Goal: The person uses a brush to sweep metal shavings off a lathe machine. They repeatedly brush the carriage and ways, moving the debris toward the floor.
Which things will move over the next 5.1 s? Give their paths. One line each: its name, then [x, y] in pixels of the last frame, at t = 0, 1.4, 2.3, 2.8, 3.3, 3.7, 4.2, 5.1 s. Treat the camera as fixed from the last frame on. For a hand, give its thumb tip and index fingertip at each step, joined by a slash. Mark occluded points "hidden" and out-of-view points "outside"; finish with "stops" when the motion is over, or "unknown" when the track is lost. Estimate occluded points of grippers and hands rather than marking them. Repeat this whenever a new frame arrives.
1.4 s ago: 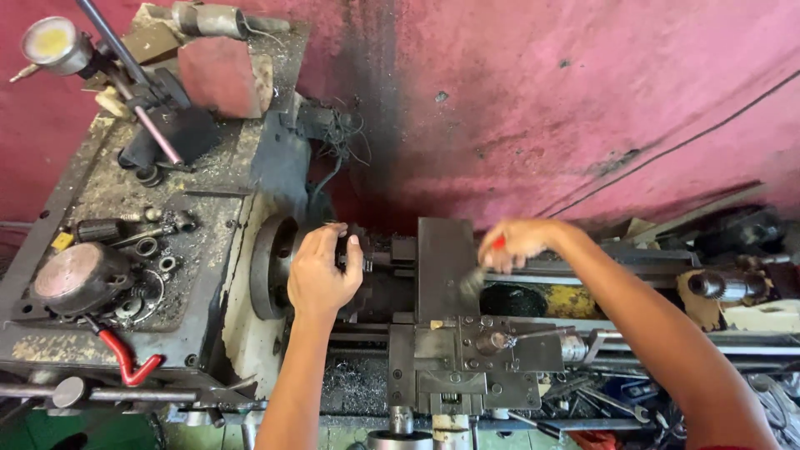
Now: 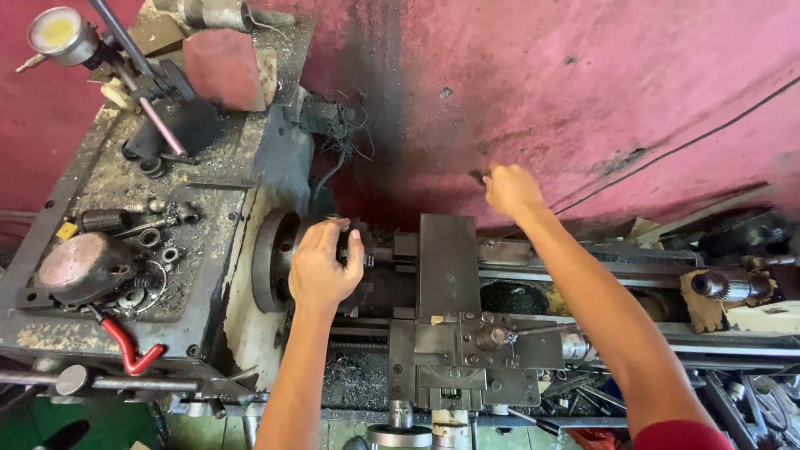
red-handled paintbrush: [482, 179] [472, 224] [492, 224] [493, 250] [500, 258] [541, 262] [564, 240] [565, 239]
right hand: [486, 181]/[494, 179] [469, 231]/[471, 230] [488, 220]/[490, 219] [490, 253]/[492, 257] [504, 267]/[512, 274] [545, 269]/[551, 273] [569, 236]/[571, 240] [564, 237]/[568, 244]

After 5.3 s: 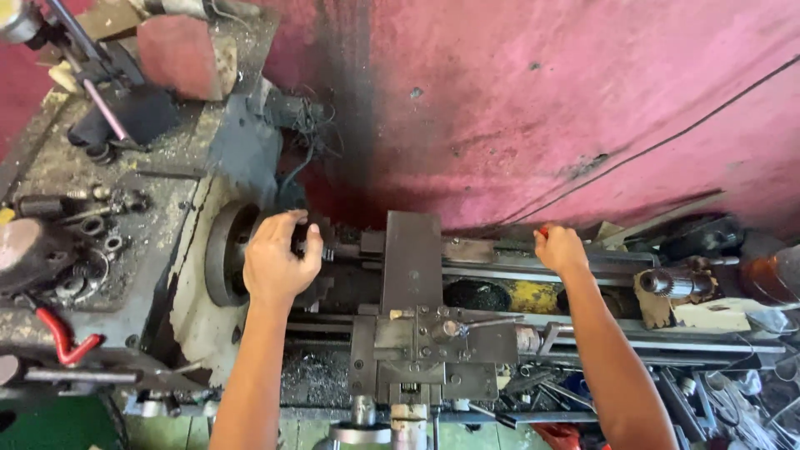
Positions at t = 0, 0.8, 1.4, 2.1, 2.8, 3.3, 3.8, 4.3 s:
red-handled paintbrush: [532, 238] [530, 246] [489, 288] [491, 291] [504, 295] [504, 294] [506, 293] [517, 291]
left hand: [312, 228]/[306, 218] [310, 225]/[303, 218] [310, 230]/[301, 215] outside outside outside outside outside
right hand: [537, 234]/[542, 242] [531, 240]/[535, 249] [491, 296]/[489, 287] [500, 297]/[489, 290] [506, 297]/[494, 291] [507, 292]/[498, 290] [510, 293]/[498, 289] [523, 284]/[513, 293]

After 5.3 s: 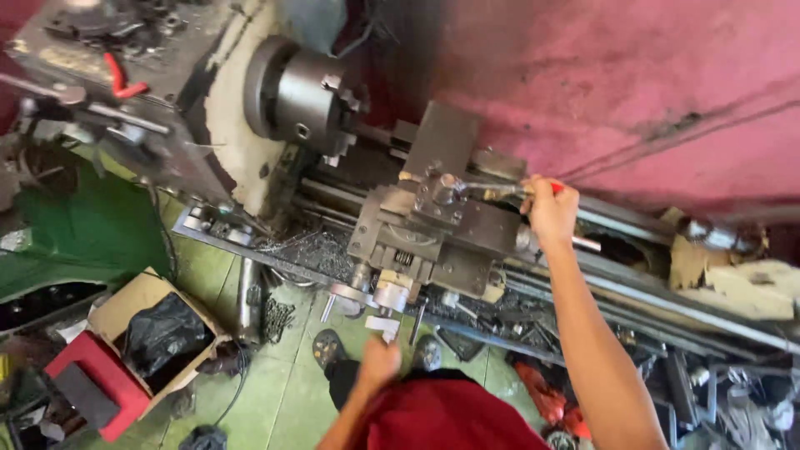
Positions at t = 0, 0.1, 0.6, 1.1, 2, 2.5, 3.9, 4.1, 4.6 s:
red-handled paintbrush: [535, 188] [535, 185] [541, 171] [483, 302] [441, 293] [445, 287] [454, 288] [444, 299] [387, 236]
left hand: [395, 343]/[398, 349] [369, 333]/[366, 346] [381, 345]/[374, 366] [400, 346]/[398, 364] [405, 350]/[393, 363] [406, 356]/[400, 367] [361, 338]/[348, 352] [410, 347]/[395, 366] [401, 334]/[398, 362]
right hand: [535, 180]/[520, 185] [533, 178]/[523, 180] [555, 168]/[543, 166] [476, 302]/[477, 285] [437, 294]/[431, 277] [450, 296]/[439, 279] [457, 299]/[445, 284] [448, 307]/[428, 296] [383, 237]/[382, 236]

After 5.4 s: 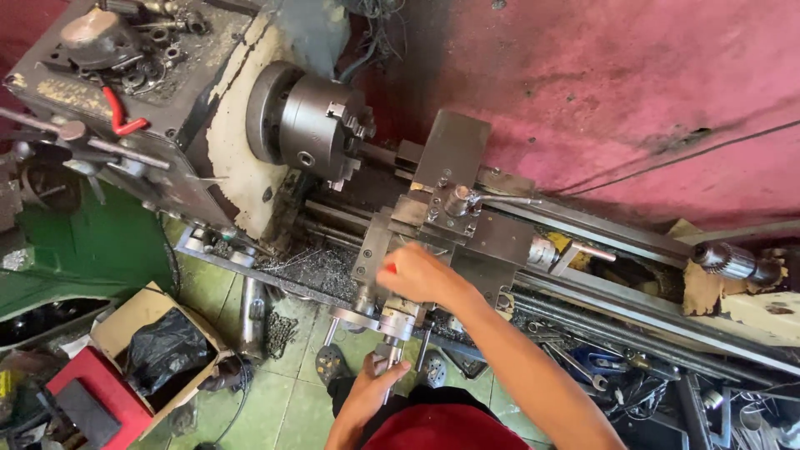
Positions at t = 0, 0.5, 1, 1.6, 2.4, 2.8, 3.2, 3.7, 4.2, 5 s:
red-handled paintbrush: [388, 267] [419, 271] [470, 286] [468, 285] [465, 295] [465, 284] [462, 288] [464, 288] [459, 298] [464, 279]
left hand: [405, 362]/[393, 357] [418, 365]/[368, 349] [415, 378]/[423, 400] [408, 370]/[399, 382] [365, 364]/[360, 383] [396, 351]/[405, 376] [381, 363]/[378, 373] [387, 370]/[386, 376] [412, 366]/[413, 373] [395, 365]/[387, 375]
right hand: [387, 276]/[404, 289] [415, 267]/[443, 289] [481, 280]/[468, 282] [472, 283]/[458, 292] [476, 289]/[463, 293] [478, 276]/[463, 281] [473, 280]/[458, 286] [477, 279]/[462, 288] [471, 292]/[458, 300] [478, 283]/[462, 277]

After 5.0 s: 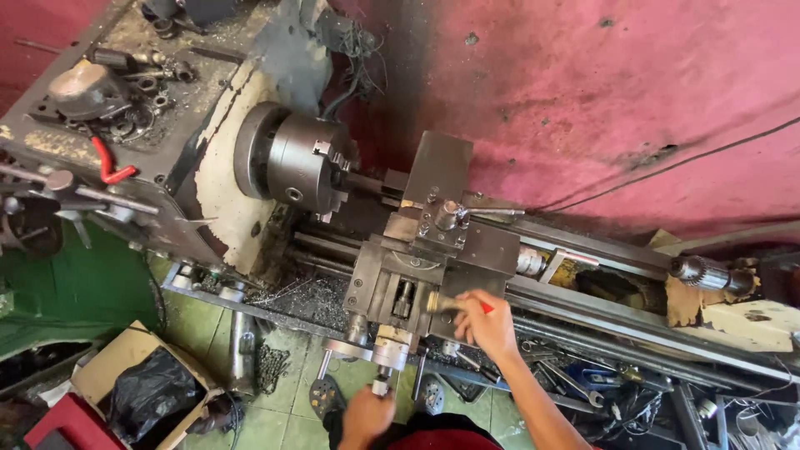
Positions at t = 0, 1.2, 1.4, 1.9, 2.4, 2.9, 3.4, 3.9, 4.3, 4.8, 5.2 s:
red-handled paintbrush: [455, 304] [464, 309] [451, 323] [449, 332] [459, 350] [416, 317] [439, 330] [464, 332] [452, 336] [462, 337] [481, 303]
left hand: [392, 394]/[383, 405] [398, 387]/[397, 416] [403, 386]/[407, 411] [418, 388]/[423, 416] [417, 387]/[423, 404] [417, 385]/[422, 407] [422, 387]/[414, 390] [413, 403]/[342, 374] [405, 402]/[343, 371] [407, 403]/[350, 370] [405, 403]/[352, 371]
right hand: [469, 307]/[452, 302] [476, 307]/[462, 306] [463, 321]/[451, 322] [455, 330]/[449, 327] [458, 353]/[457, 349] [406, 316]/[429, 343] [427, 334]/[422, 330] [464, 325]/[453, 331] [456, 329]/[443, 335] [471, 337]/[456, 338] [488, 306]/[465, 302]

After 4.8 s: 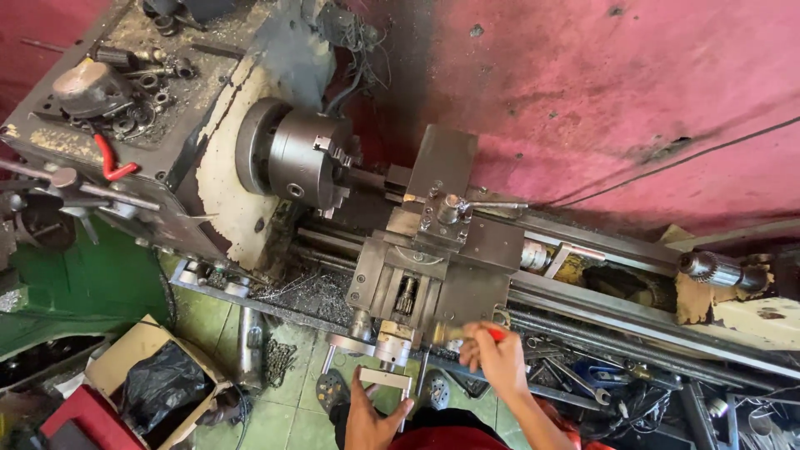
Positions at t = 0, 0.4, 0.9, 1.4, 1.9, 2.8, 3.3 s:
red-handled paintbrush: [465, 333] [485, 298] [486, 291] [472, 299] [465, 309] [483, 282] [484, 284]
right hand: [474, 332]/[459, 334] [491, 301]/[468, 297] [490, 296]/[477, 293] [481, 302]/[467, 300] [470, 306]/[460, 303] [481, 289]/[482, 278] [478, 287]/[481, 273]

